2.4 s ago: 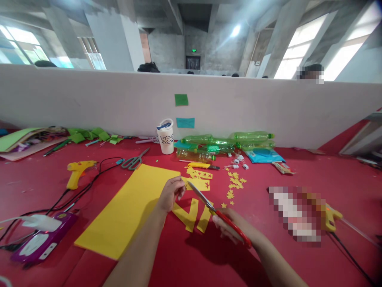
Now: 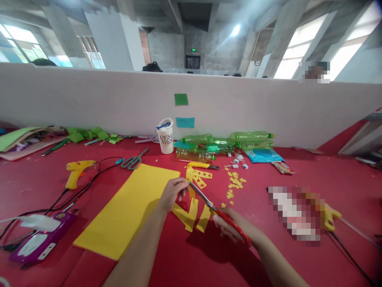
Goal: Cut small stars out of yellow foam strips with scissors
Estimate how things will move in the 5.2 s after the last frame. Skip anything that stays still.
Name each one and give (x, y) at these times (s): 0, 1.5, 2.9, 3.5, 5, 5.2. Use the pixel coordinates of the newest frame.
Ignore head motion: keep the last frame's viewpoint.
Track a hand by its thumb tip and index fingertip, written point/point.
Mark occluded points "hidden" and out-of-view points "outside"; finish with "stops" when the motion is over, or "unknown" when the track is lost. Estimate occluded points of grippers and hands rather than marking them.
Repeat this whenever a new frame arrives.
red-handled scissors: (217, 212) (217, 211) (217, 211) (216, 211) (246, 185) (230, 193)
yellow foam strip with star cutouts: (192, 191) (190, 191) (202, 187) (193, 196) (215, 219) (219, 222)
left hand: (187, 183)/(188, 191) (187, 181)/(186, 185) (190, 184)/(188, 187) (190, 183)/(189, 186) (212, 208)/(211, 205) (213, 206)/(211, 202)
right hand: (214, 217)/(219, 227) (213, 217)/(221, 226) (211, 216)/(219, 226) (210, 218)/(219, 225) (238, 189)/(242, 193) (223, 200)/(230, 208)

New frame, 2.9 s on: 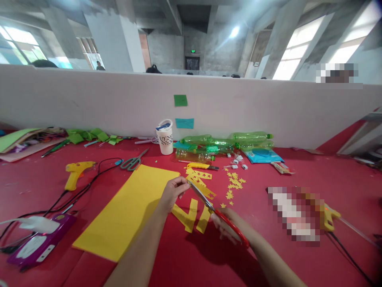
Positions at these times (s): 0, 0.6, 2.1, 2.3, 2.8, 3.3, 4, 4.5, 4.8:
red-handled scissors: (216, 211) (216, 212) (245, 185) (229, 194) (229, 197) (225, 200) (218, 212) stops
yellow foam strip with star cutouts: (201, 188) (193, 197) (215, 220) (218, 223) (218, 208) (208, 198) (188, 184) stops
left hand: (189, 184)/(188, 188) (190, 184)/(189, 187) (212, 209)/(211, 206) (212, 207)/(210, 203) (216, 208)/(213, 212) (208, 196)/(212, 194) (188, 183)/(188, 187) (190, 183)/(186, 190) (191, 184)/(189, 188)
right hand: (211, 217)/(218, 227) (209, 219)/(218, 226) (238, 189)/(241, 194) (222, 200)/(229, 208) (221, 204)/(227, 209) (218, 205)/(223, 211) (212, 223)/(222, 223) (212, 222)/(219, 225) (212, 217)/(219, 226)

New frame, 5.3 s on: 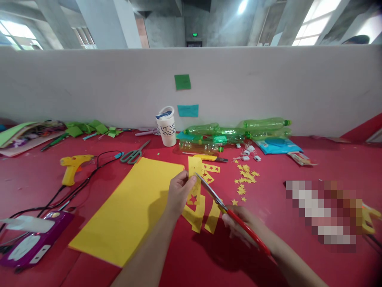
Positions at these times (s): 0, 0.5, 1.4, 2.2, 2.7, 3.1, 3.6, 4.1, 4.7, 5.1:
red-handled scissors: (229, 212) (229, 212) (226, 202) (229, 208) (228, 209) (226, 210) (224, 212) (224, 212) (224, 209) (227, 207)
left hand: (197, 178)/(196, 180) (197, 178)/(196, 180) (190, 174)/(191, 180) (195, 177)/(197, 188) (193, 177)/(195, 186) (195, 177)/(196, 192) (194, 177)/(194, 191) (194, 177)/(195, 189) (190, 174)/(192, 179) (192, 175)/(187, 179)
right hand: (221, 217)/(229, 228) (222, 215)/(230, 228) (222, 211)/(232, 218) (223, 213)/(230, 225) (223, 211)/(229, 226) (220, 212)/(226, 226) (217, 213)/(223, 229) (214, 218)/(225, 229) (215, 216)/(227, 223) (218, 216)/(230, 223)

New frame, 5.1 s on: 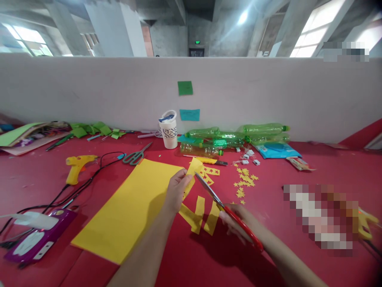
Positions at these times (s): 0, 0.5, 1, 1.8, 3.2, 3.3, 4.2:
right hand: (218, 217)/(229, 224) (225, 207)/(226, 226) (218, 213)/(227, 224) (219, 218)/(226, 228) (219, 218)/(229, 227) (220, 216)/(230, 225) (222, 214)/(228, 225)

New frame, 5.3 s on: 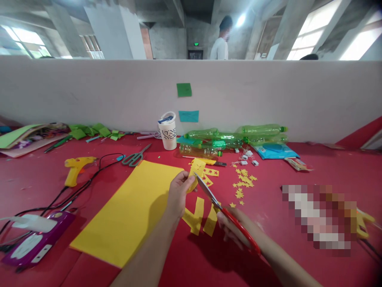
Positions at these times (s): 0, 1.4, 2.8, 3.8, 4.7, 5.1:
yellow foam strip with star cutouts: (195, 174) (191, 174) (191, 183) (193, 176) (189, 172) (190, 172)
left hand: (196, 178)/(194, 179) (188, 175)/(188, 178) (190, 179)/(192, 185) (198, 182)/(201, 191) (190, 177)/(192, 180) (191, 177)/(192, 182)

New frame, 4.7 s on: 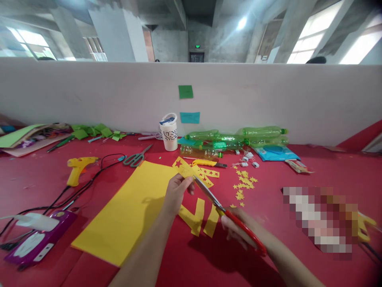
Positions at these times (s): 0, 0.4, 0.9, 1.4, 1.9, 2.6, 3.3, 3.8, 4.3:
left hand: (191, 178)/(193, 181) (192, 178)/(193, 183) (192, 179)/(192, 184) (191, 179)/(192, 184) (191, 178)/(194, 187) (194, 180)/(198, 187) (195, 180)/(199, 186) (195, 179)/(198, 187) (190, 177)/(190, 183)

